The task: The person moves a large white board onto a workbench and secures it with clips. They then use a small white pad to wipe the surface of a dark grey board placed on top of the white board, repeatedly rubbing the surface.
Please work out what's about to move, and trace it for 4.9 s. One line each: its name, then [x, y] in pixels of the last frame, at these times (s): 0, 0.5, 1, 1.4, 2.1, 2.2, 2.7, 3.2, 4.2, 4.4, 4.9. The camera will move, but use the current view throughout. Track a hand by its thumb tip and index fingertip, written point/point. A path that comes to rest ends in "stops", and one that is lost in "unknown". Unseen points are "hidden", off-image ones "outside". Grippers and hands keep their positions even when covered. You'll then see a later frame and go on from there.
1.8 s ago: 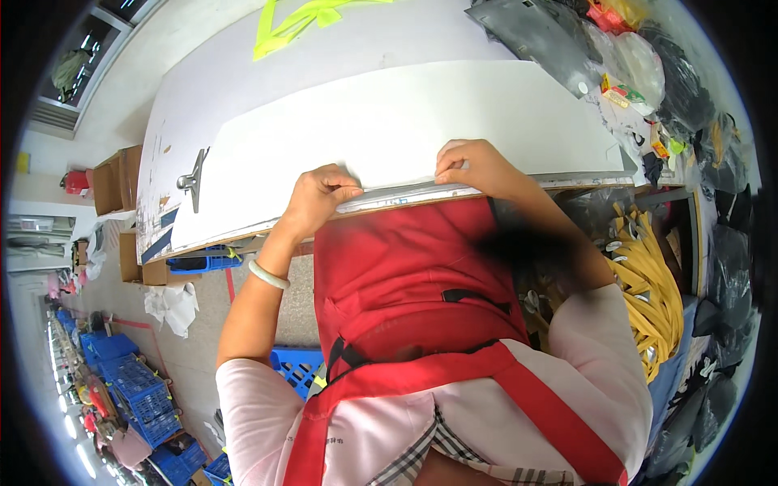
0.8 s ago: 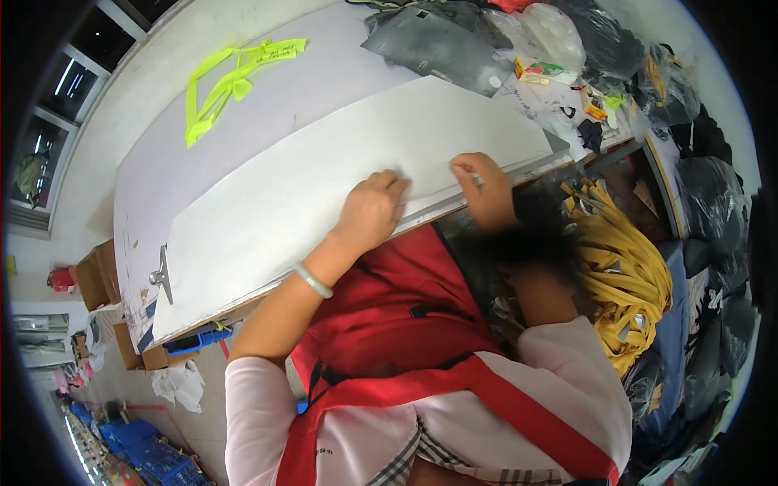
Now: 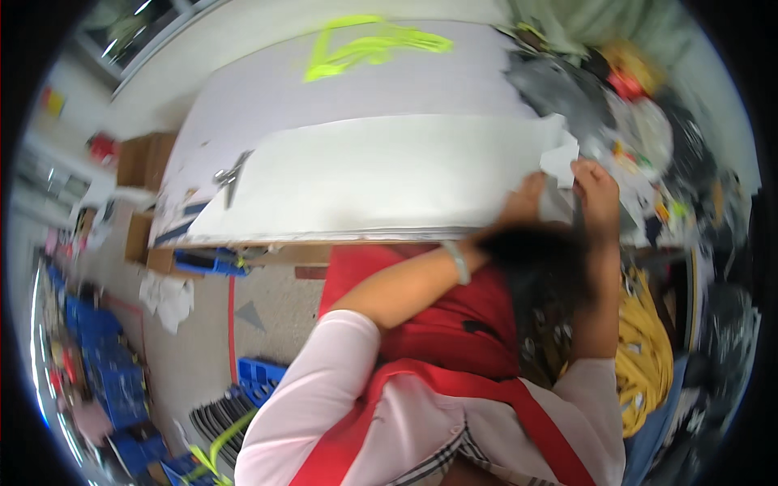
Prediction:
large white sheet: [395, 173] [337, 140] [277, 178] [283, 179] [255, 175] stops
grey sheet with white backing: hidden [351, 176] [351, 176] [351, 176] [399, 177] [402, 173] [409, 170] [307, 182] stops
dark grey slotted template board: [559, 95] [559, 95] [559, 95] [559, 95] [559, 95] [559, 95] [559, 95] [556, 98] [525, 88] [444, 139] [414, 170]
left hand: [560, 216]/[545, 178] [246, 152]/[249, 160] [188, 219]/[190, 219] [195, 234]/[197, 234] [397, 232]/[398, 216] [397, 226]/[395, 217] [391, 217]/[389, 219] [385, 226]/[386, 221] [385, 223]/[386, 218] [390, 223]/[391, 218] [386, 258]/[388, 252]
right hand: [573, 165]/[569, 164] [481, 176]/[481, 173] [470, 186]/[470, 184] [469, 190]/[471, 187] [438, 234]/[437, 218] [438, 227]/[441, 215] [439, 219]/[438, 221] [583, 138]/[587, 132] [583, 130]/[577, 132] [529, 144]/[522, 141] [496, 172]/[505, 156]

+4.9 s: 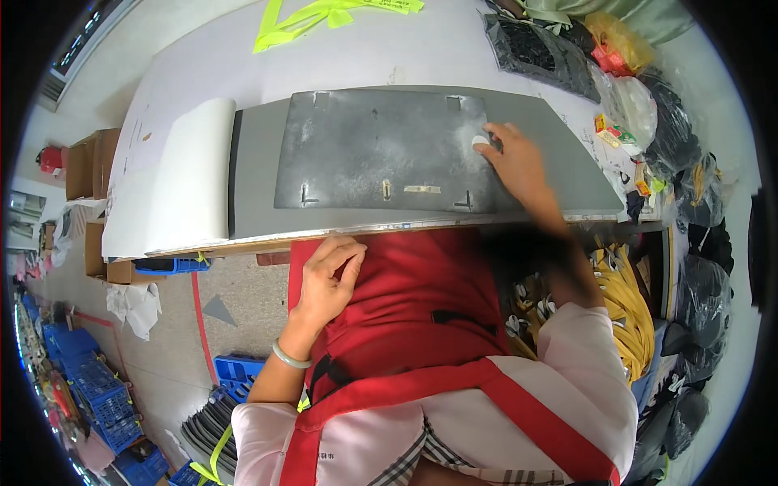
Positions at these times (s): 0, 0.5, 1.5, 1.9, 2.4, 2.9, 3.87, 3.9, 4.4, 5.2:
small round white chalk pad: [480, 142] [505, 147] [496, 209] [507, 203] [506, 208] [501, 206] [482, 203] [482, 202] [489, 195] [464, 97]
left hand: [361, 257]/[363, 249] [321, 226]/[324, 219] [320, 229]/[314, 219] [331, 228]/[322, 220] [327, 231]/[322, 221] [360, 214]/[356, 196] [432, 149]/[428, 146] [432, 148]/[428, 145] [433, 149]/[429, 145] [431, 152]/[430, 130]
right hand: [480, 147]/[490, 129] [506, 129]/[499, 133] [473, 216]/[480, 206] [481, 216]/[490, 206] [483, 218]/[489, 208] [482, 216]/[485, 206] [485, 202]/[485, 197] [485, 203]/[485, 199] [490, 194]/[494, 193] [464, 97]/[467, 95]

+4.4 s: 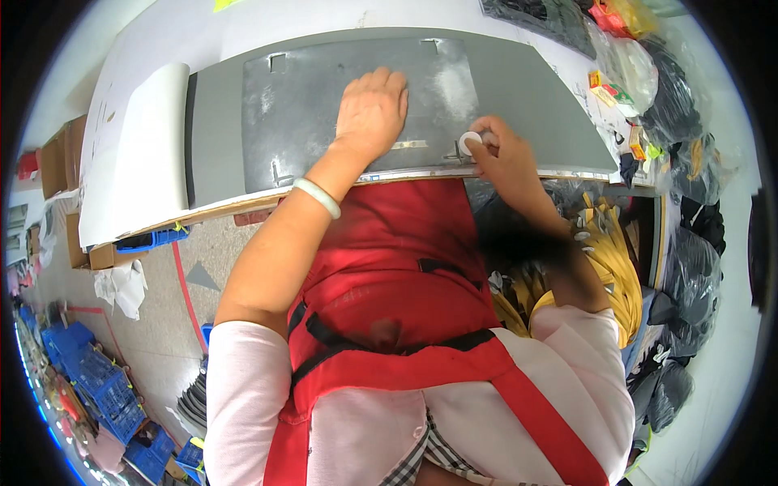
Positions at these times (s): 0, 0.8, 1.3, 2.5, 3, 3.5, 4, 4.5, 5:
dark grey slotted template board: [361, 106] [361, 106] [361, 106] [361, 106] [361, 106] [361, 106] [361, 106] [361, 106] [373, 90]
small round white chalk pad: [469, 143] [443, 39] [443, 38] [288, 50] [289, 65] [291, 165] [283, 169] [477, 77] [476, 66]
left hand: [405, 93]/[401, 89] [404, 97]/[403, 73] [406, 96]/[404, 72] [423, 94]/[416, 63] [430, 95]/[422, 64] [417, 90]/[413, 74] [414, 88]/[411, 75] [420, 92]/[414, 71] [447, 140]/[458, 117]
right hand: [470, 143]/[475, 141] [442, 38]/[446, 37] [441, 38]/[447, 37] [286, 48]/[293, 42] [285, 57]/[292, 54] [286, 160]/[292, 154] [284, 169]/[291, 161] [472, 80]/[479, 75] [476, 66]/[469, 63]

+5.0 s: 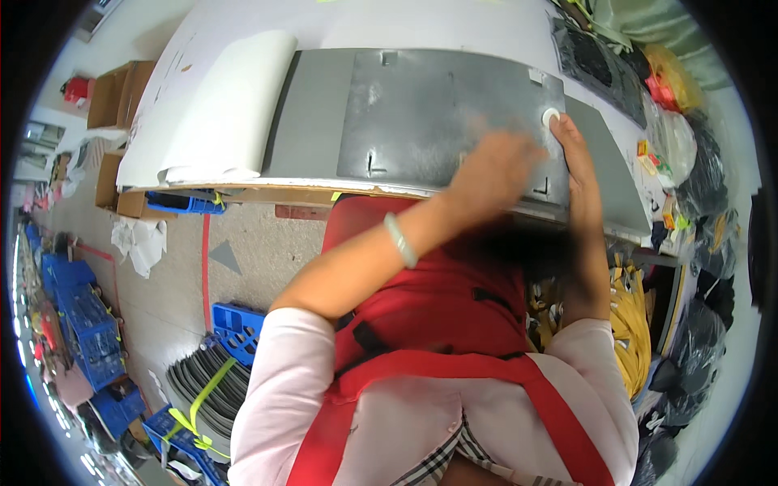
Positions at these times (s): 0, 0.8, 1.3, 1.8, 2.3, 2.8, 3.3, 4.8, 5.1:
grey sheet with white backing: [312, 115] [399, 151] [404, 6] [266, 105] [268, 108] [252, 105] stops
dark grey slotted template board: [459, 119] [485, 87] [492, 105] [493, 115] [491, 123] [457, 114] [453, 120] [443, 122] [447, 123]
small round white chalk pad: [551, 118] [579, 114] [595, 146] [584, 144] [584, 145] [546, 122] [542, 122] [532, 124] [532, 124]
left hand: [524, 179]/[537, 160] [523, 199]/[529, 189] [352, 19]/[359, 21] [161, 153]/[160, 152] [173, 153]/[174, 155] [344, 165]/[344, 153] [380, 185]/[376, 153] [375, 185]/[370, 175] [407, 178]/[401, 164]
right hand: [551, 118]/[545, 114] [579, 114]/[564, 103] [592, 148]/[582, 134] [584, 144]/[581, 137] [585, 147]/[582, 140] [547, 123]/[541, 120] [541, 123]/[545, 131] [530, 126]/[535, 127] [531, 128]/[538, 128]

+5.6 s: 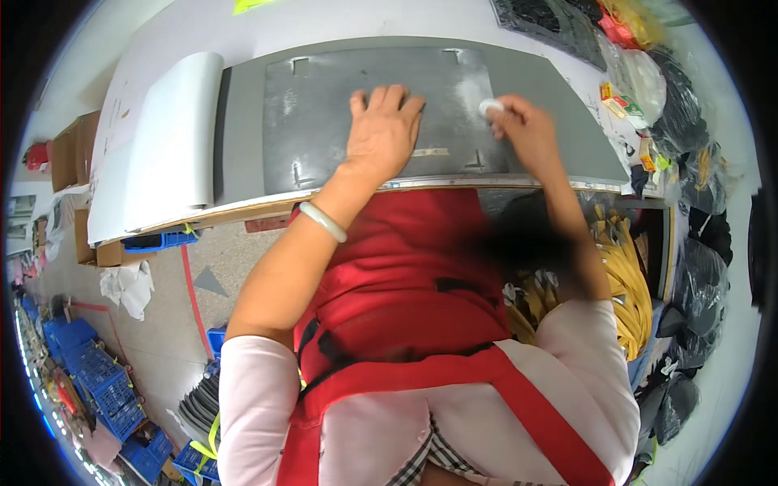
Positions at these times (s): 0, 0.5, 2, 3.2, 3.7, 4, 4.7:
small round white chalk pad: [490, 109] [476, 163] [466, 54] [309, 59] [312, 158] [310, 183] [328, 144]
right hand: [490, 112]/[492, 115] [478, 164]/[481, 158] [464, 51]/[469, 51] [305, 55]/[310, 53] [309, 149]/[314, 144] [302, 177]/[308, 173] [339, 140]/[342, 122]

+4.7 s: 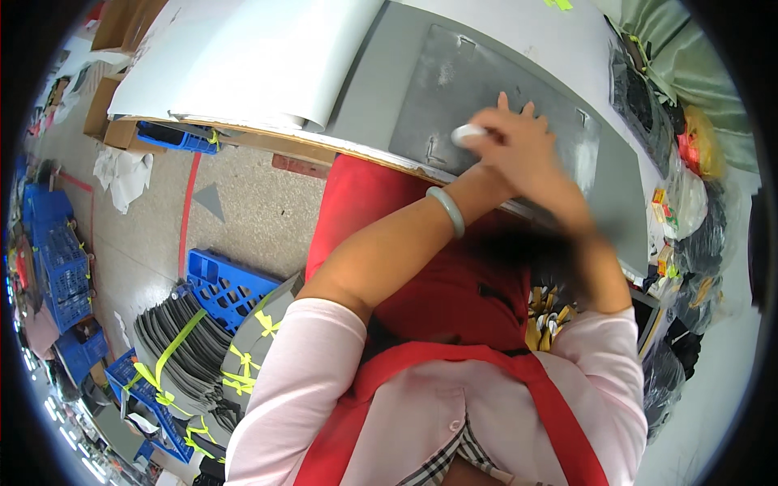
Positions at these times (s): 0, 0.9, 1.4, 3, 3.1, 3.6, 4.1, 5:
dark grey slotted template board: [501, 112] [537, 84] [535, 92] [546, 121] [539, 133] [533, 143] [527, 141] [506, 126]
small round white chalk pad: [467, 135] [613, 143] [602, 143] [614, 202] [617, 207] [609, 196] [605, 191] [589, 146]
left hand: [542, 155]/[548, 134] [559, 252]/[577, 243] [522, 202]/[527, 193] outside outside [183, 84]/[168, 93] [163, 97]/[150, 106] [435, 175]/[442, 156]
right hand: [482, 138]/[489, 124] [611, 143]/[607, 143] [602, 145]/[597, 147] [611, 200]/[607, 190] [614, 204]/[610, 194] [608, 196]/[604, 187] [604, 192]/[599, 186] [585, 147]/[586, 157]

